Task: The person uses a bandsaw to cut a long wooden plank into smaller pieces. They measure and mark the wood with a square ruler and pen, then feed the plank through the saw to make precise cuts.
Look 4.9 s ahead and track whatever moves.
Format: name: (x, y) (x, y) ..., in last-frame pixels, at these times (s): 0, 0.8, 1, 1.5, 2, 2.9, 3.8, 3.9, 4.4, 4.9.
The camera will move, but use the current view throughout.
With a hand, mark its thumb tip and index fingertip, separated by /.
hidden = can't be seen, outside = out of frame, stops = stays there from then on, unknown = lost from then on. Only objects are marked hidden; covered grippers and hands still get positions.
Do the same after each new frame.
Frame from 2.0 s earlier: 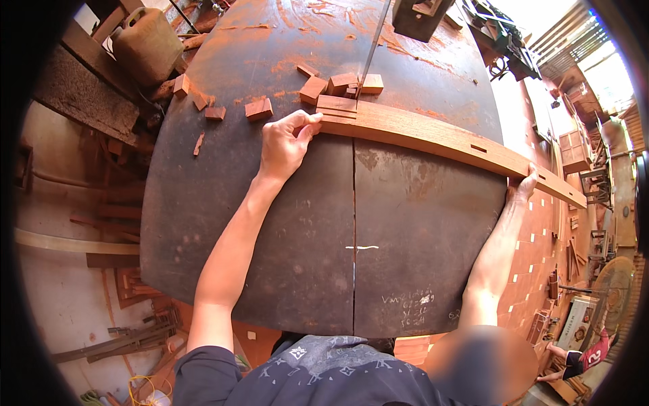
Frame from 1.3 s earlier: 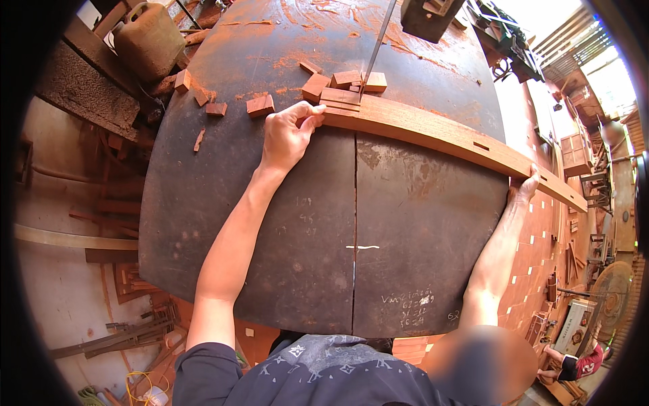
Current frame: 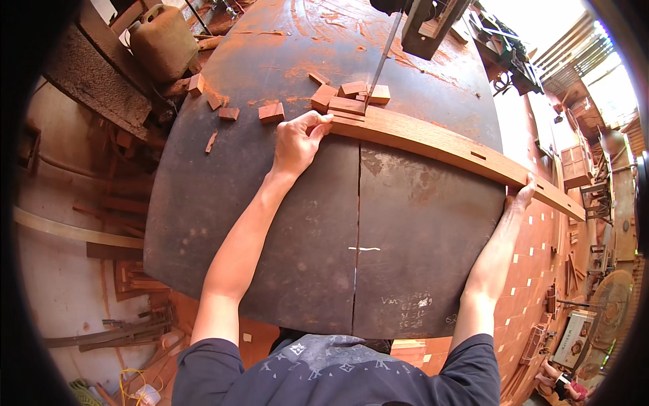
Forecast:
long wooden plank with mortises: (464, 151) (474, 154) (474, 151) (473, 148) (481, 148) (474, 146) (472, 147) (473, 146) (476, 146) (476, 142)
left hand: (326, 123)/(328, 119) (344, 126)/(342, 121) (346, 123)/(343, 122) (347, 117)/(344, 116) (347, 117)/(345, 116) (346, 116)/(346, 115) (344, 113)/(345, 113) (346, 112)/(346, 112) (345, 110)/(346, 111) (348, 106)/(346, 108)
right hand: (531, 172)/(526, 168) (535, 172)/(529, 170) (534, 172)/(531, 167) (533, 169)/(531, 162) (538, 164)/(532, 156) stops

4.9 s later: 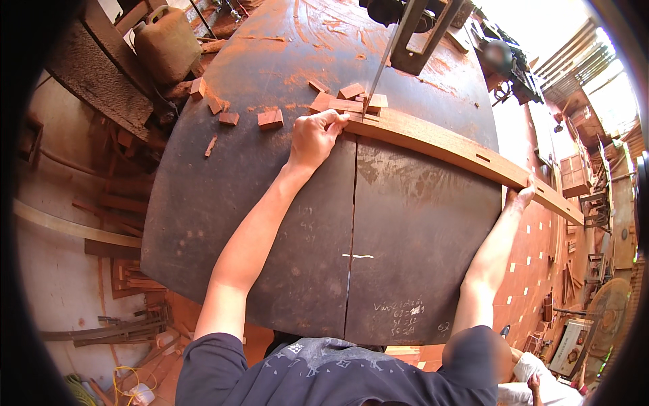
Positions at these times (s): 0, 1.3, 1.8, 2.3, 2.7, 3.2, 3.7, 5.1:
long wooden plank with mortises: (471, 155) (530, 276) (544, 226) (458, 277) (423, 261) (436, 229) (472, 181) (458, 164)
left hand: (343, 118)/(341, 120) (389, 357)/(412, 326) (366, 306)/(385, 275) (300, 228)/(298, 197) (273, 221)/(274, 208) (283, 212)/(281, 210) (340, 157)/(333, 158) (338, 147)/(336, 144)
right hand: (531, 175)/(528, 168) (529, 217)/(527, 220) (522, 310)/(541, 304) (500, 341)/(514, 335) (512, 294)/(521, 284) (521, 245)/(510, 242) (532, 189)/(528, 186) (524, 183)/(520, 179)

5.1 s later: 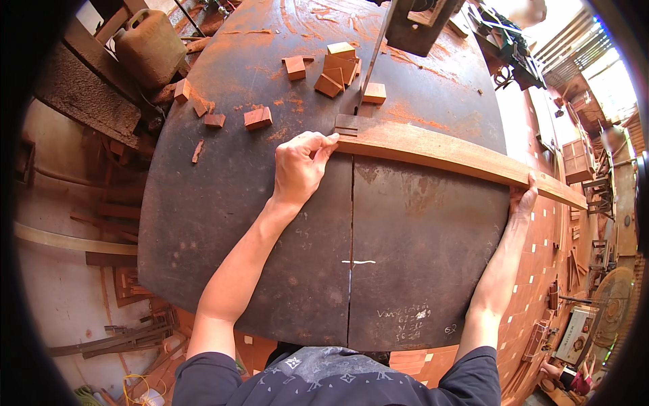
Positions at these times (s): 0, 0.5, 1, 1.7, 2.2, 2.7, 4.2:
left hand: (333, 143)/(331, 139) (332, 141)/(330, 140) (331, 141)/(331, 139) (331, 139)/(332, 136) (333, 136)/(332, 133) (330, 135)/(331, 133) (334, 128)/(334, 126)

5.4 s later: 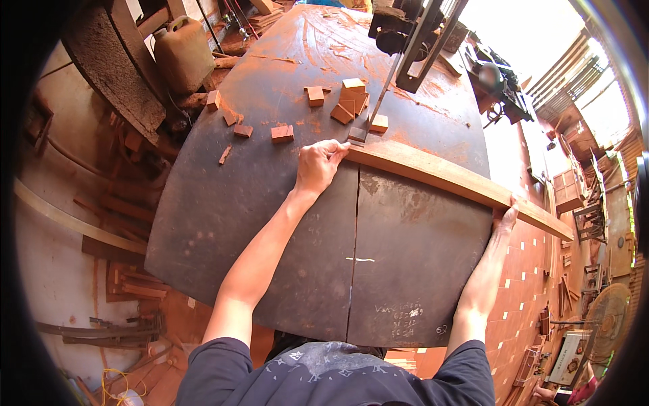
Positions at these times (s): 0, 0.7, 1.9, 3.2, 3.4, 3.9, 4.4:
long wooden plank with mortises: (469, 183) (497, 207) (469, 207) (466, 185) stops
left hand: (343, 149)/(343, 145) (448, 206)/(437, 175) (435, 215)/(430, 189) (435, 189)/(428, 162) stops
right hand: (516, 194)/(510, 188) (525, 208)/(520, 203) (534, 224)/(524, 212) (523, 203)/(519, 199) stops

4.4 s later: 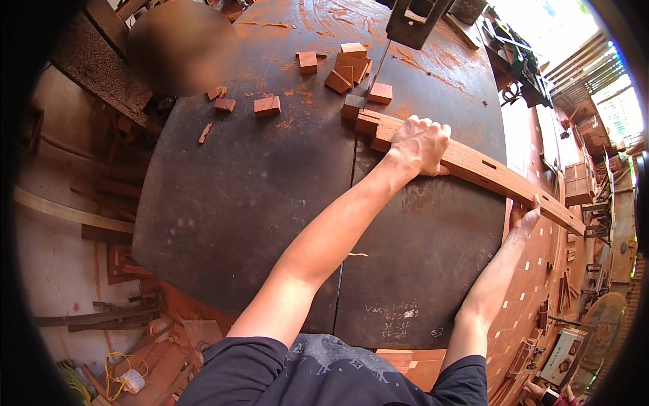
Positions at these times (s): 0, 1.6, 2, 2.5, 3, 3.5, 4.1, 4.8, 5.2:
long wooden plank with mortises: (479, 167) (481, 167) (480, 165) (480, 163) (484, 180) (472, 193) (481, 200) stops
small thin wood scrap: hidden hidden hidden hidden hidden hidden (357, 114) (357, 114) (343, 126)
left hand: (444, 171)/(437, 138) (445, 170)/(438, 137) (445, 168)/(435, 134) (441, 167)/(432, 131) (442, 185)/(434, 151) (431, 210)/(423, 178) (421, 218)/(422, 187) (334, 101)/(339, 91) (329, 126)/(341, 117)

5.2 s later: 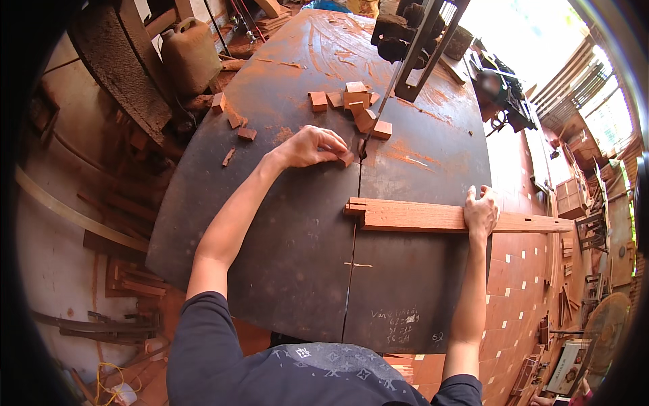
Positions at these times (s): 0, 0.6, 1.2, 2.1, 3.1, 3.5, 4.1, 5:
long wooden plank with mortises: (467, 219) (465, 219) (465, 216) (473, 198) (471, 189) (476, 204) (487, 201) (488, 201)
small thin wood scrap: (347, 158) (352, 126) (348, 116) (348, 116) (348, 116) hidden hidden hidden
left hand: (335, 158)/(345, 150) (344, 130)/(348, 123) (433, 236)/(427, 203) (436, 200)/(431, 173) (434, 190)/(430, 163) (431, 217)/(424, 192) (422, 230)/(415, 207) (424, 237)/(416, 215)
right hand: (473, 188)/(484, 188) (473, 189)/(484, 188) (469, 187)/(482, 186) (518, 207)/(509, 200) (515, 205)/(508, 198) (506, 196)/(498, 195) (496, 189)/(484, 192) (475, 198)/(469, 211)

